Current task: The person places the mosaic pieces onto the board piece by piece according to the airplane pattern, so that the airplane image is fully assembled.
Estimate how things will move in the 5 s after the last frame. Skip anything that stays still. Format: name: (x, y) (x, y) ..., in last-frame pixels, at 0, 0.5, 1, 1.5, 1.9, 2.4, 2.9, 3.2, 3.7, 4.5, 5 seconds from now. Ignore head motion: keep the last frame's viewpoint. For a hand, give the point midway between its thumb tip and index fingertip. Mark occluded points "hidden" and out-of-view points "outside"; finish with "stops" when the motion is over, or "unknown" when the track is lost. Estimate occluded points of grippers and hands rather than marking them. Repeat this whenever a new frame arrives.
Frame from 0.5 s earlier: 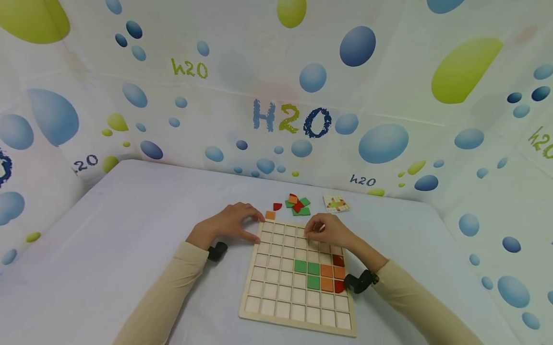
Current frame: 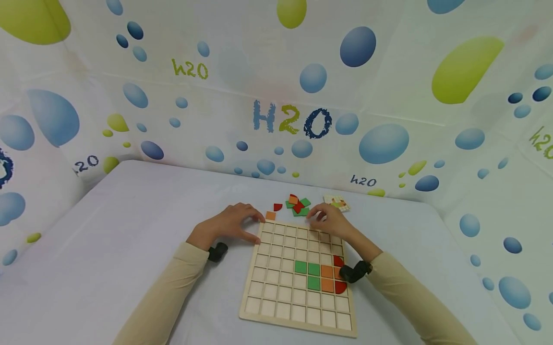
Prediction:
green square tile: (305, 212) (305, 212) (308, 218) (311, 223) (310, 230) (307, 241) (302, 246) (303, 250) (302, 256) (303, 273) (303, 278)
right hand: (302, 222) (299, 219) (301, 221) (304, 226) (302, 234) (300, 243) (293, 246) (294, 251) (294, 255) (299, 269) (299, 272)

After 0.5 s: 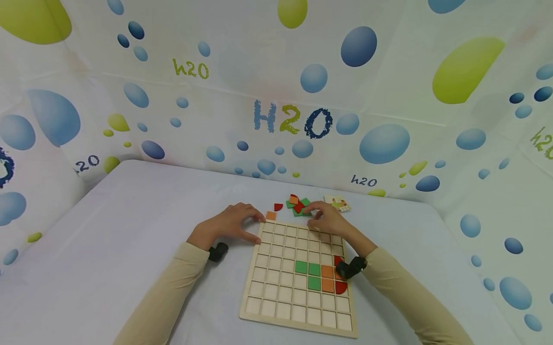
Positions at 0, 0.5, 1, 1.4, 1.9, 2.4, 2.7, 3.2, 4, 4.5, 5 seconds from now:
green square tile: (306, 212) (308, 218) (311, 223) (310, 230) (307, 241) (303, 247) (303, 250) (302, 256) (304, 274) (303, 279) (301, 281)
right hand: (300, 219) (302, 221) (305, 226) (303, 234) (300, 244) (294, 247) (294, 251) (294, 255) (300, 269) (299, 272) (296, 264)

